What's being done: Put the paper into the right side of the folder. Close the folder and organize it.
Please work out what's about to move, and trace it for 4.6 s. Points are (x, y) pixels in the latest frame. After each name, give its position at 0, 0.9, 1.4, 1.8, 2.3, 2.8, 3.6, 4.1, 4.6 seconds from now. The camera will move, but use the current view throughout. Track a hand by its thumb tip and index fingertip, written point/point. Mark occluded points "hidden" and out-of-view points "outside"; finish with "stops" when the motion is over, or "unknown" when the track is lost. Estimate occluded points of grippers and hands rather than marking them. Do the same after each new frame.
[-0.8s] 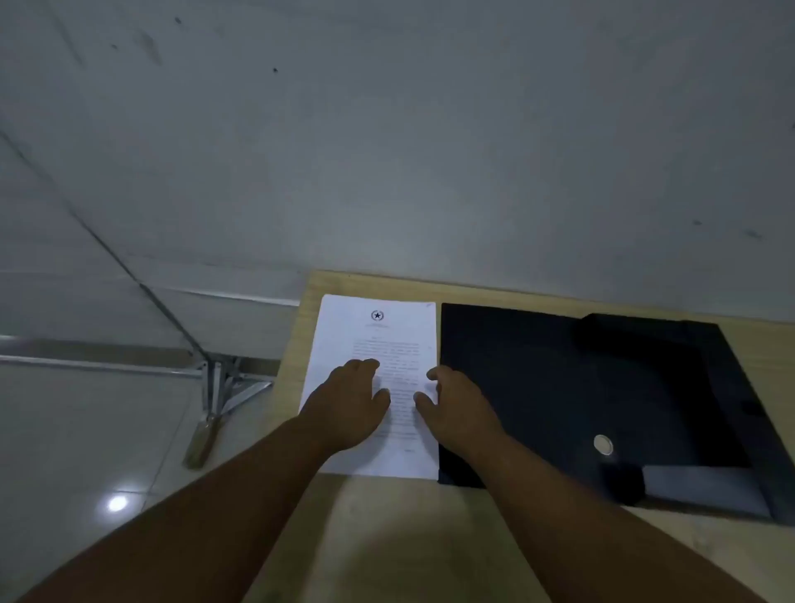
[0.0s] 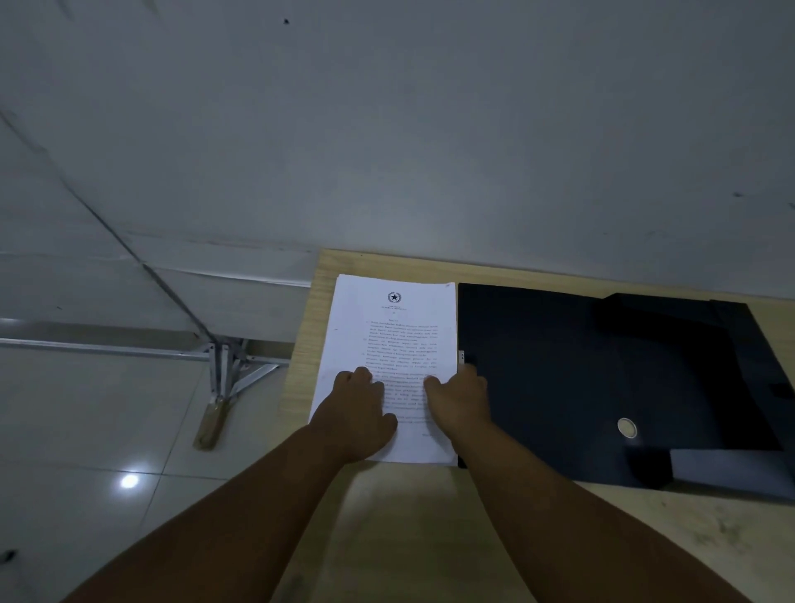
stack of printed white paper: (389, 367) (413, 351) (509, 351) (555, 363) (569, 377) (581, 383) (698, 390) (693, 385) (680, 380)
black box folder: (615, 385) (615, 385) (615, 385) (615, 385) (615, 385) (615, 385) (587, 390) (580, 382) (573, 381)
left hand: (393, 411)/(380, 404) (361, 368)/(337, 352) (444, 350)/(456, 336) (503, 364)/(504, 347) (521, 382)/(520, 366) (536, 384)/(532, 370) (654, 399)/(660, 390) (664, 396)/(655, 394) (649, 395)/(618, 391)
right hand: (430, 376)/(446, 372) (477, 380)/(459, 368) (579, 370)/(559, 361) (683, 376)/(684, 361) (736, 390)/(785, 389) (742, 388)/(788, 387) (791, 404)/(778, 388) (769, 400)/(767, 383) (761, 399)/(759, 380)

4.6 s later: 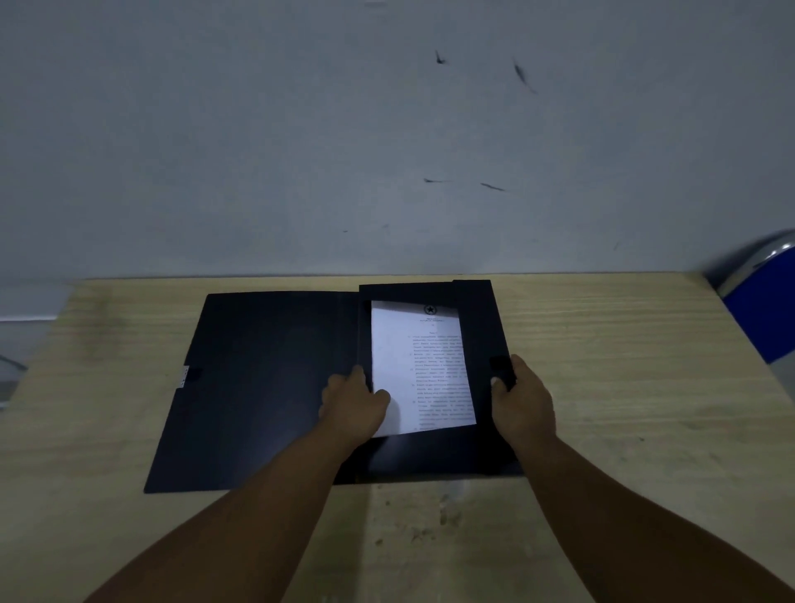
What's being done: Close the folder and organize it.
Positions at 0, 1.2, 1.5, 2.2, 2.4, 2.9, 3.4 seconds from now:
black box folder: (358, 383) (369, 381) (370, 380) (367, 373) (394, 365) (443, 368) (429, 376)
left hand: (381, 391)/(368, 390) (168, 414)/(161, 432) (158, 385)/(181, 397) (225, 314)/(288, 311) (324, 321)/(358, 319) (429, 369)/(401, 330) (434, 395)/(406, 350)
right hand: (496, 379)/(504, 360) (224, 444)/(259, 400) (213, 423)/(253, 396) (251, 297)/(263, 312) (366, 292)/(354, 299) (512, 352)/(513, 361) (513, 379)/(510, 371)

